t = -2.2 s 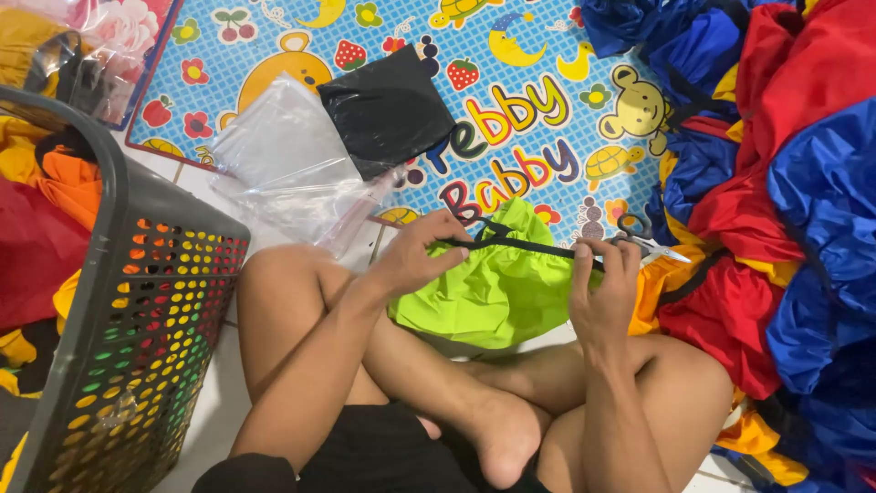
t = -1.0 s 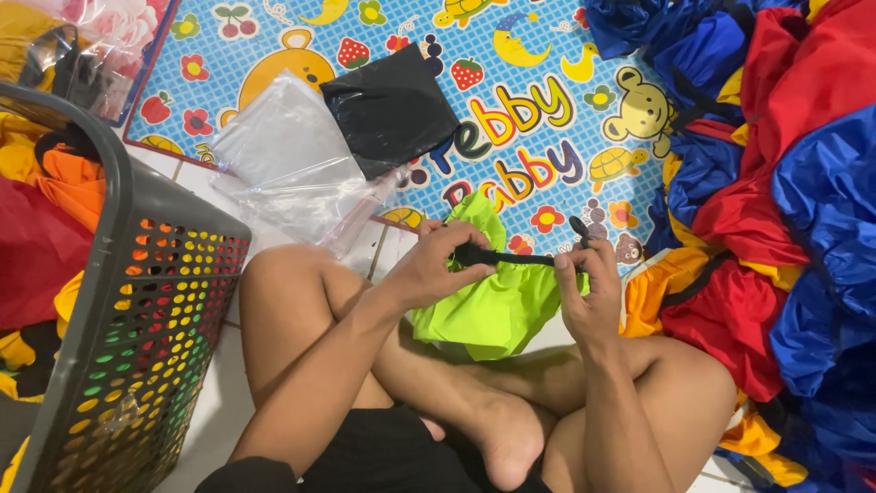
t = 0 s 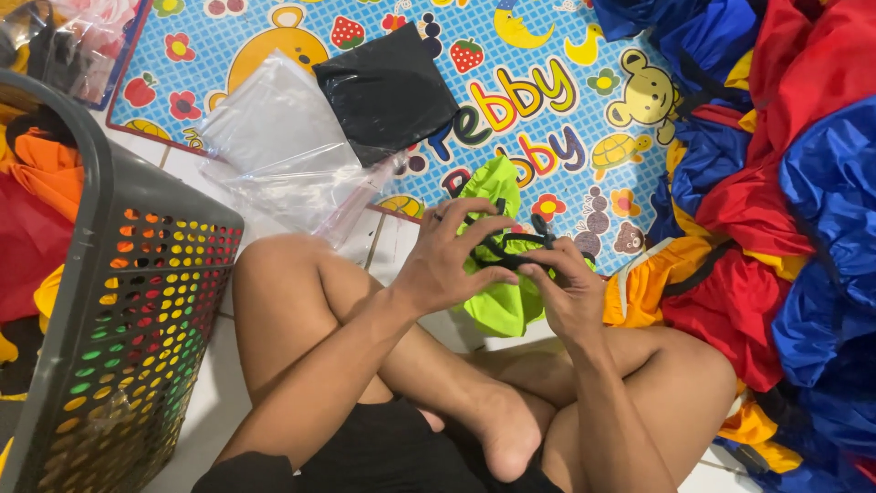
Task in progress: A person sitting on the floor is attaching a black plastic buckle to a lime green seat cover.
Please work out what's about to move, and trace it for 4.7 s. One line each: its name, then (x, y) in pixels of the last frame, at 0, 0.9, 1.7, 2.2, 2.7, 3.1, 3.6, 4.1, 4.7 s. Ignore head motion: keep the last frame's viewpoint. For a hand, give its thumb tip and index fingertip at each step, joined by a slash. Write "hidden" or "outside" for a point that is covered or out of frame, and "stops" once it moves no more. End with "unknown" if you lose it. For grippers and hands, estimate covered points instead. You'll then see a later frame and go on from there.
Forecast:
lime green fabric cover with black trim: (498, 281) (489, 294) (476, 306) (491, 291) stops
black-handled scissors: (542, 230) (576, 221) (530, 236) (627, 231) (539, 234) (548, 232) (550, 227) (597, 216) (551, 230)
left hand: (517, 277)/(512, 222) (509, 262)/(502, 263) (497, 292)/(495, 292) (502, 258)/(502, 251) (502, 262)/(511, 259) (499, 260)/(497, 252) (505, 269)/(499, 258) (502, 257)/(505, 252) (507, 269)/(505, 265)
right hand: (524, 264)/(525, 254) (547, 246)/(540, 232) (520, 266)/(516, 263) (576, 233)/(594, 209) (514, 269)/(519, 257) (532, 264)/(530, 263) (511, 264)/(513, 257) (585, 241)/(561, 233) (542, 256)/(533, 253)

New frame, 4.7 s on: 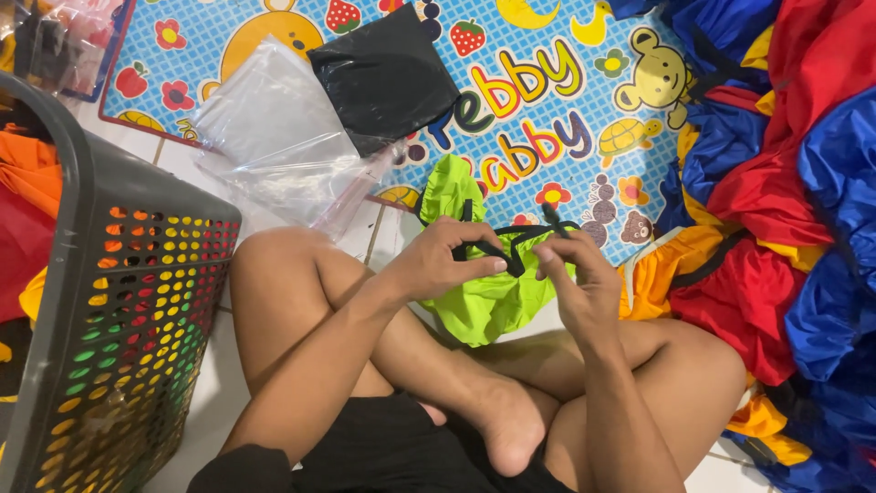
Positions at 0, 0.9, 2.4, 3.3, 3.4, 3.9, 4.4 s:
lime green fabric cover with black trim: (487, 288) (487, 282) (466, 294) (475, 286) (474, 286) (482, 285) (477, 276)
black-handled scissors: (553, 222) (574, 239) (516, 261) (538, 244) (552, 235) (564, 232) (534, 251)
left hand: (506, 264)/(504, 260) (488, 238)/(492, 243) (483, 217)/(486, 240) (481, 218)/(493, 231) (485, 218)/(493, 228) (493, 238)/(495, 241) (490, 238)/(490, 241)
right hand: (543, 250)/(534, 247) (580, 252)/(592, 207) (505, 283)/(525, 248) (530, 255)/(536, 226) (540, 246)/(540, 223) (571, 233)/(582, 236) (519, 288)/(534, 228)

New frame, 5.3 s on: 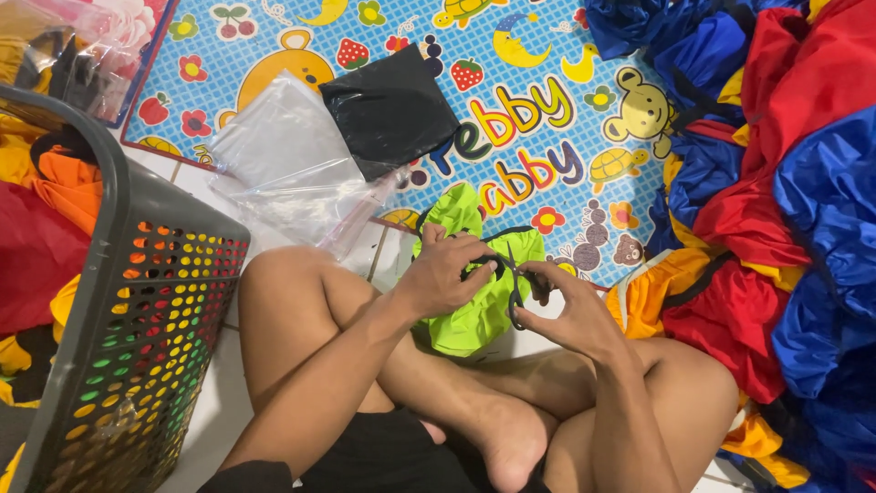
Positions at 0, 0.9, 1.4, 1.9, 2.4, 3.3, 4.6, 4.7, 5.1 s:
lime green fabric cover with black trim: (476, 294) (486, 292) (481, 307) (479, 312) (483, 312) (491, 298) (483, 293) stops
black-handled scissors: (517, 282) (581, 255) (537, 237) (523, 252) (525, 245) (560, 241) (519, 280) stops
left hand: (493, 262)/(492, 262) (488, 254)/(499, 251) (501, 271)/(479, 288) (499, 271)/(496, 294) (510, 265)/(504, 268) (507, 255)/(502, 243) (495, 250)/(492, 236) stops
right hand: (515, 319)/(521, 272) (576, 265)/(601, 244) (512, 271)/(514, 248) (513, 275)/(512, 271) (517, 271)/(518, 267) (567, 257)/(596, 220) (505, 307)/(531, 264) (505, 306)/(527, 266) (508, 301)/(526, 269)

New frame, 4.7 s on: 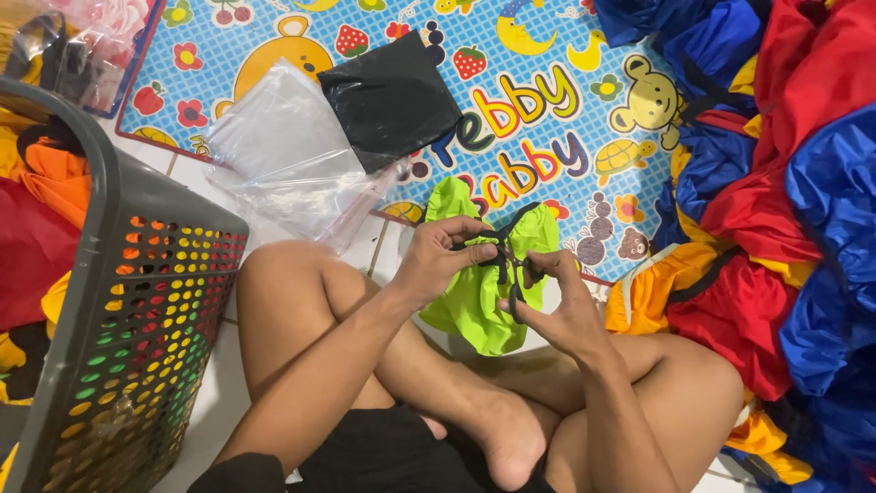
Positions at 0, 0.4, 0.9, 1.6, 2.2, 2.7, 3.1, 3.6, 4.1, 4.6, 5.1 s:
black-handled scissors: (517, 274) (515, 272) (520, 272) (525, 274) (525, 271) (533, 270) (568, 264) (535, 263) stops
right hand: (506, 303)/(529, 261) (510, 297)/(528, 265) (518, 290)/(530, 268) (519, 299)/(540, 262) (522, 290)/(539, 264) (531, 284)/(540, 263) (567, 256)/(575, 260) (527, 288)/(553, 255) (525, 288)/(545, 258) (534, 285)/(545, 257) (536, 280)/(544, 259)

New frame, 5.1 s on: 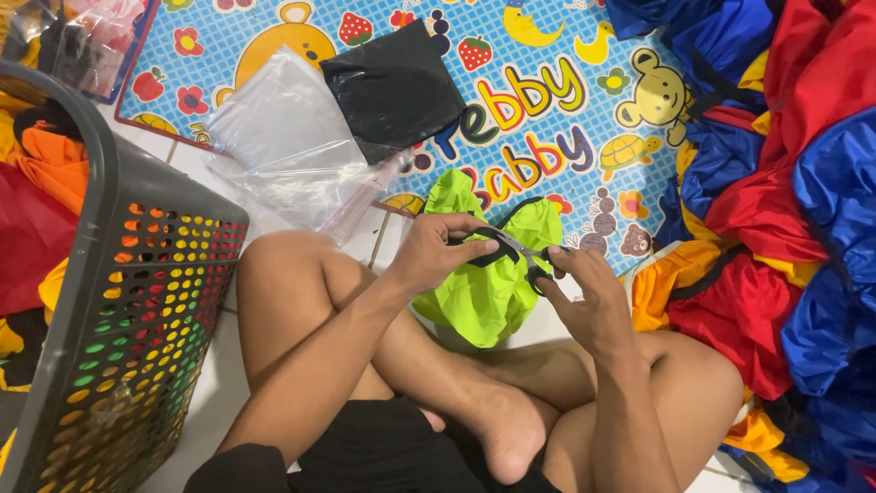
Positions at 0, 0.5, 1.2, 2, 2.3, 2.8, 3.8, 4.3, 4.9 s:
lime green fabric cover with black trim: (485, 279) (493, 275) (488, 276) (491, 263) (495, 260) (509, 221) (512, 295) stops
black-handled scissors: (532, 260) (559, 259) (533, 256) (540, 260) (581, 233) (599, 215) (540, 251) (532, 228) (535, 233)
left hand: (499, 244)/(498, 231) (499, 242)/(503, 227) (473, 243)/(488, 225) (472, 232)/(492, 217) (473, 222)/(475, 216) (483, 228)/(469, 208) (504, 258)/(522, 260) (514, 267)/(521, 250) (515, 264)/(529, 258)
right hand: (538, 275)/(547, 254) (551, 261)/(581, 254) (534, 281)/(554, 247) (539, 284)/(554, 255) (580, 248)/(572, 258) (584, 257)/(570, 243) (557, 248)/(547, 285) (541, 254)/(543, 233) (538, 257)/(543, 239)

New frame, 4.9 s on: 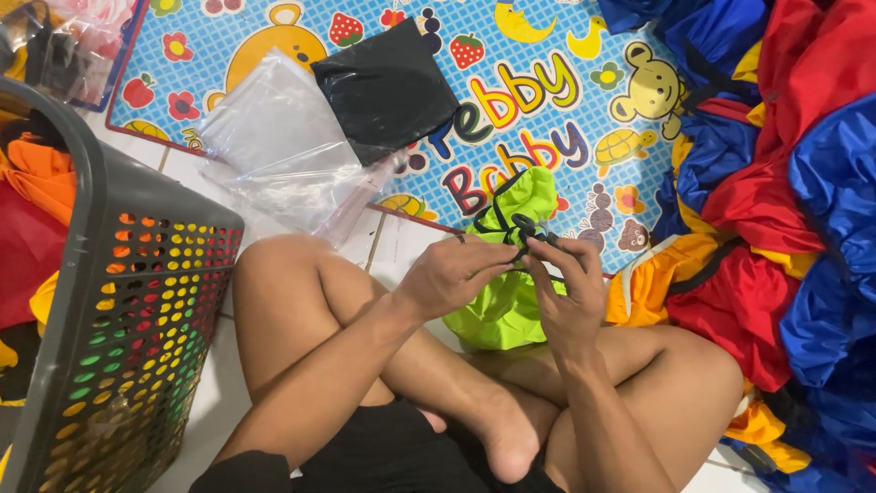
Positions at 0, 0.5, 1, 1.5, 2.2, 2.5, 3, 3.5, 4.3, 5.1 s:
lime green fabric cover with black trim: (504, 290) (504, 290) (500, 291) (506, 283) (497, 284) (497, 280) (493, 278) (490, 279) stops
black-handled scissors: (528, 230) (539, 222) (527, 235) (549, 235) (548, 254) (559, 253) (528, 260) (522, 259) (535, 258) (542, 259)
left hand: (509, 262)/(523, 256) (511, 270)/(507, 267) (509, 258)/(508, 263) (489, 234)/(496, 233) (488, 233)/(495, 229) (493, 234)/(499, 216) (483, 229)/(490, 216) (496, 239)/(502, 226) (485, 231)/(494, 223) (484, 249)/(497, 238)
right hand: (532, 254)/(536, 236) (528, 260)/(528, 258) (532, 262)/(530, 263) (570, 245)/(572, 219) (570, 262)/(549, 229) (541, 280)/(559, 229) (511, 283)/(544, 240) (518, 279)/(537, 246) (517, 283)/(546, 241) (549, 279)/(556, 241)

